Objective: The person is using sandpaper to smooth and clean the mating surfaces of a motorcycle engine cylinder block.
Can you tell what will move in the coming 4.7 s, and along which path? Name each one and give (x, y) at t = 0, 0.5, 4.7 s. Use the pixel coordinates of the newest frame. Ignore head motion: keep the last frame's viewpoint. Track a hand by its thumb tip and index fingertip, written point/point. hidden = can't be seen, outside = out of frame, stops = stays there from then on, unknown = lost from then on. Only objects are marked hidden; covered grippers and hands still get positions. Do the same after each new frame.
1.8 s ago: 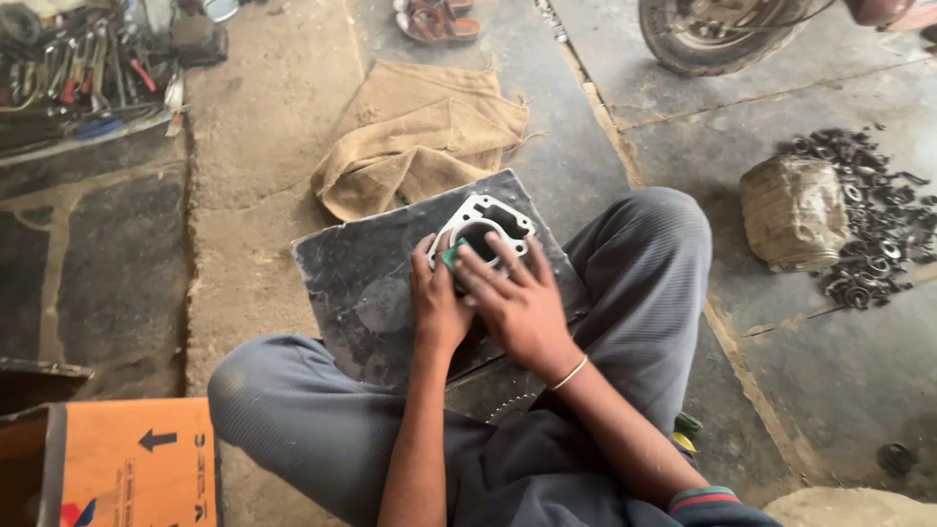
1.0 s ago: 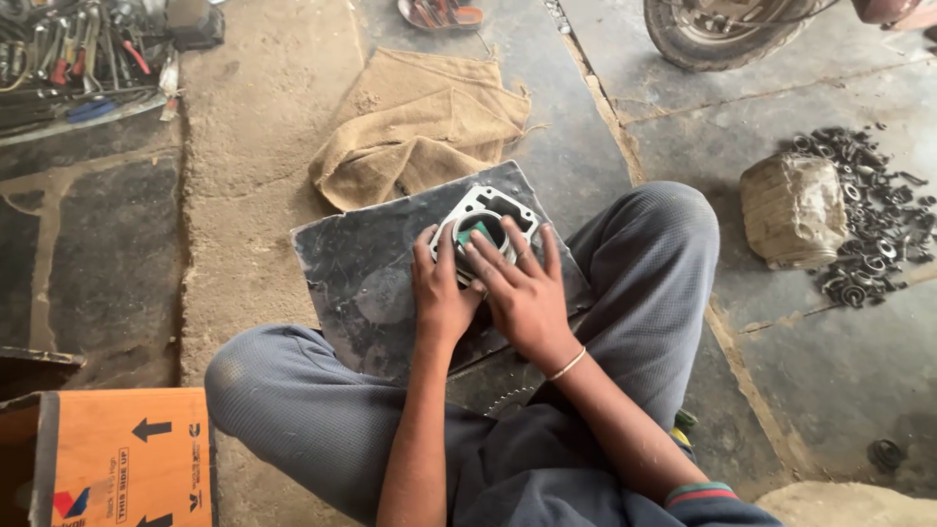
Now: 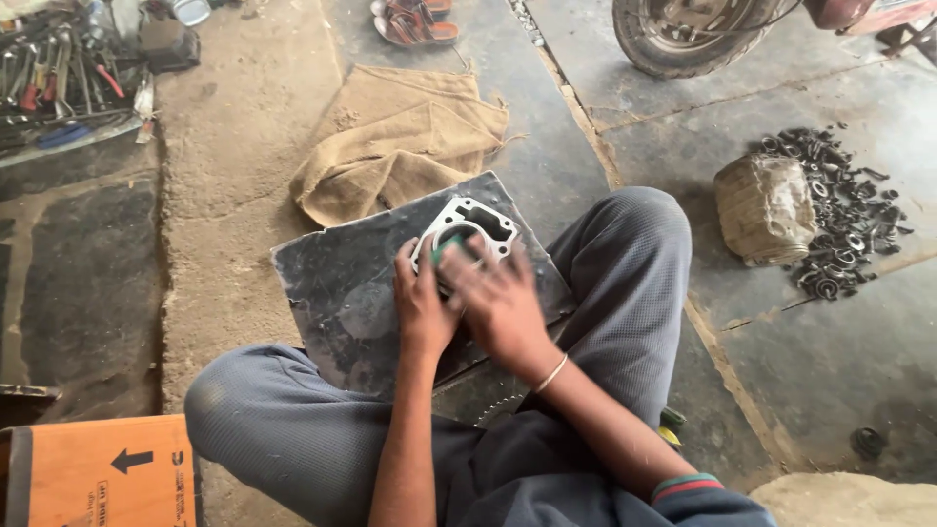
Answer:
maroon sandpaper with green backing: (447, 250) (445, 253) (468, 206)
right hand: (476, 279)/(463, 243) (479, 283)/(462, 242) (470, 250)/(465, 218)

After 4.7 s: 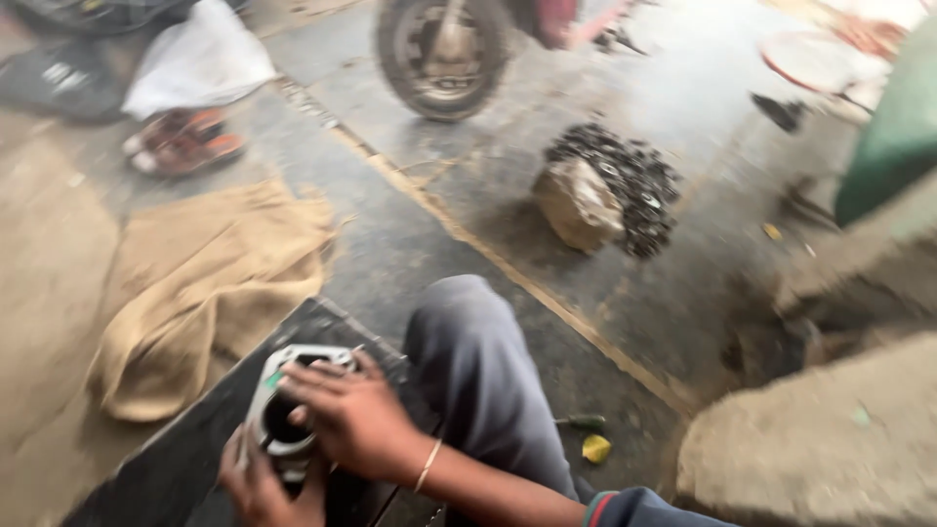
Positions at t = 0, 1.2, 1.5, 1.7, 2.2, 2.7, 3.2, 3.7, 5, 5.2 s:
maroon sandpaper with green backing: (278, 379) (292, 424) (294, 395) (289, 401) (288, 412) (293, 424) (284, 413) (282, 412) (293, 415) (272, 438)
left hand: (323, 450)/(256, 425) (330, 448)/(257, 429) (331, 448)/(257, 429) (333, 448)/(260, 429) (335, 452)/(265, 435) (334, 446)/(257, 432) (343, 446)/(267, 432) (345, 443)/(264, 426) (343, 437)/(258, 421) (338, 438)/(260, 420)
right hand: (298, 425)/(280, 393) (319, 454)/(297, 426) (318, 429)/(300, 395) (312, 433)/(294, 397) (313, 445)/(298, 414) (318, 448)/(297, 414) (314, 441)/(297, 409) (303, 440)/(288, 408) (323, 439)/(297, 414) (315, 449)/(287, 424)

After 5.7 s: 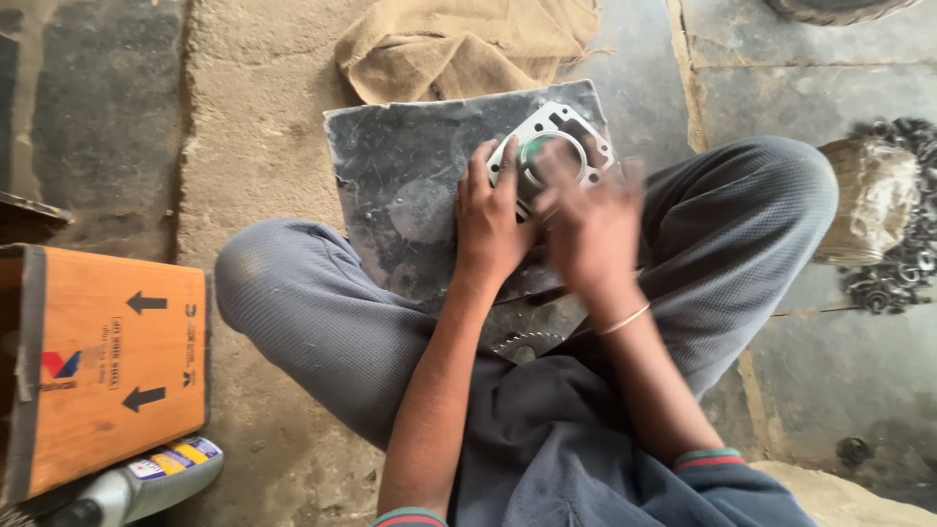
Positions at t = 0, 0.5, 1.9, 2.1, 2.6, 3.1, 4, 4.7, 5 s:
maroon sandpaper with green backing: (534, 151) (553, 138) (546, 131) (554, 141) (577, 141) (572, 131) (540, 147) stops
left hand: (555, 200)/(510, 134) (551, 204)/(508, 134) (521, 204)/(501, 138) (518, 199)/(498, 142) (563, 208)/(529, 143) (562, 201)/(521, 135) (553, 194)/(517, 132) (539, 188)/(520, 137) (548, 194)/(522, 138)
right hand: (565, 188)/(554, 147) (557, 179)/(553, 137) (503, 212)/(546, 141) (514, 210)/(554, 134) (571, 187)/(583, 139) (567, 179)/(577, 130) (541, 197)/(564, 134) (524, 209)/(546, 145) (530, 205)/(547, 142)

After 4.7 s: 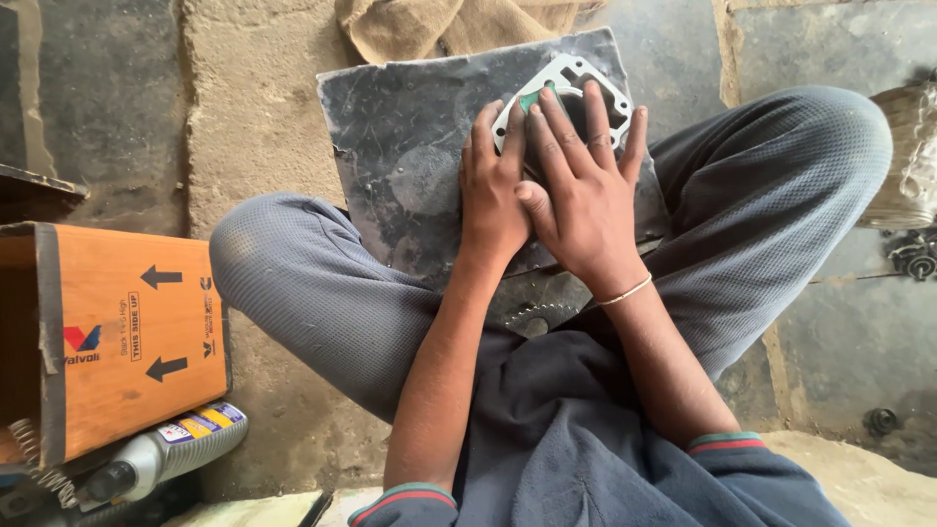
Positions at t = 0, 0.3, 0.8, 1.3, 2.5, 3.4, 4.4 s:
maroon sandpaper with green backing: (531, 102) (536, 104) (565, 90) (572, 82) (551, 96) (561, 98) (735, 79)
left hand: (538, 154)/(516, 99) (547, 161)/(518, 100) (567, 171)/(515, 100) (563, 171)/(514, 101) (550, 165)/(508, 97) (548, 166)/(511, 98) (596, 154)/(590, 94)
right hand: (517, 178)/(541, 107) (523, 173)/(542, 104) (556, 145)/(570, 86) (556, 148)/(566, 88) (539, 153)/(544, 93) (524, 148)/(532, 94) (834, 107)/(767, 58)

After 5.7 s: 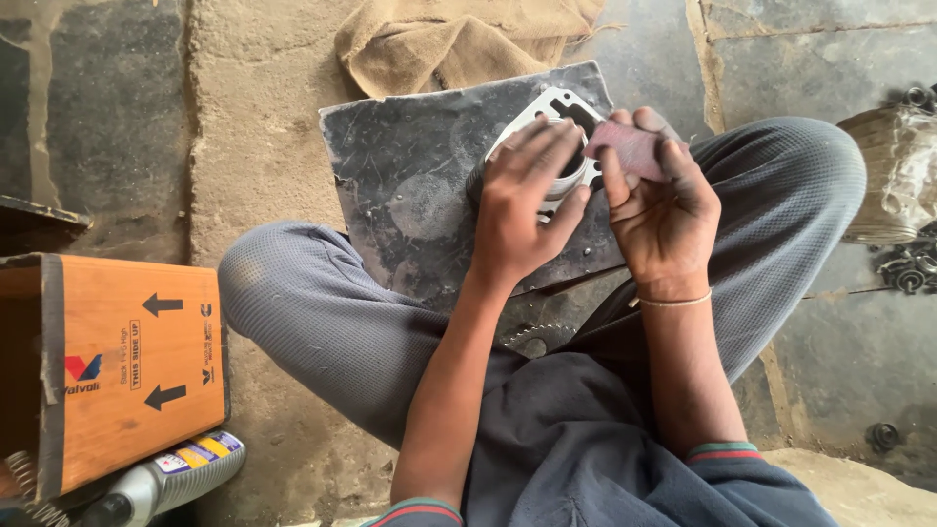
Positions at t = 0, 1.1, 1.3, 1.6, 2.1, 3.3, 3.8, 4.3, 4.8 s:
maroon sandpaper with green backing: (632, 151) (594, 214) (598, 217) (595, 212) (578, 206) (595, 206) (599, 205) (602, 211) (615, 196)
left hand: (581, 187)/(576, 133) (549, 215)/(551, 201) (551, 220)/(554, 200) (547, 216)/(552, 193) (570, 217)/(559, 188) (544, 205)/(549, 193) (552, 205)/(548, 200) (548, 208)/(545, 206) (549, 216)/(545, 225)
right hand: (674, 144)/(645, 119) (621, 214)/(611, 208) (631, 224)/(619, 204) (630, 224)/(618, 199) (610, 215)/(601, 188) (623, 209)/(617, 184) (604, 215)/(580, 205) (587, 226)/(574, 217) (591, 226)/(584, 214)

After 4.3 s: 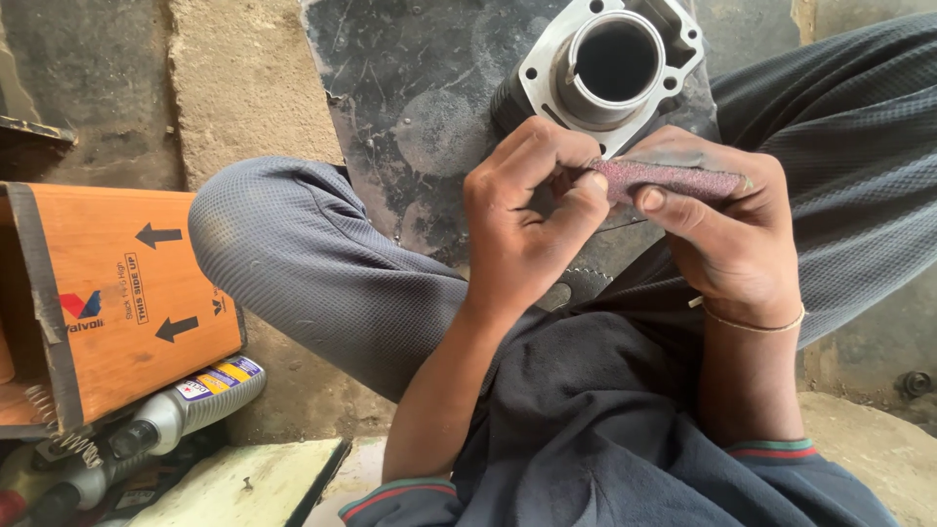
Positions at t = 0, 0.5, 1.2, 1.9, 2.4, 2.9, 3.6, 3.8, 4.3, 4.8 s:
maroon sandpaper with green backing: (671, 183) (692, 165) (710, 136) (638, 172) (673, 168) (665, 163) (677, 159) (678, 160) (666, 164) (660, 168)
left hand: (597, 175)/(593, 172) (597, 185)/(590, 197) (657, 237)/(627, 235) (586, 171)/(579, 158) (581, 173)/(592, 178) (584, 163)/(589, 157) (574, 186)/(585, 150) (576, 182)/(588, 144) (575, 171)/(576, 157) (574, 166)/(567, 161)
right hand: (646, 201)/(629, 186) (654, 205)/(645, 186) (716, 173)/(681, 172) (656, 193)/(639, 184) (694, 199)/(658, 198) (698, 171)/(642, 189) (697, 164)/(653, 182) (695, 165)/(651, 177) (683, 175)/(645, 185) (670, 180)/(639, 188)

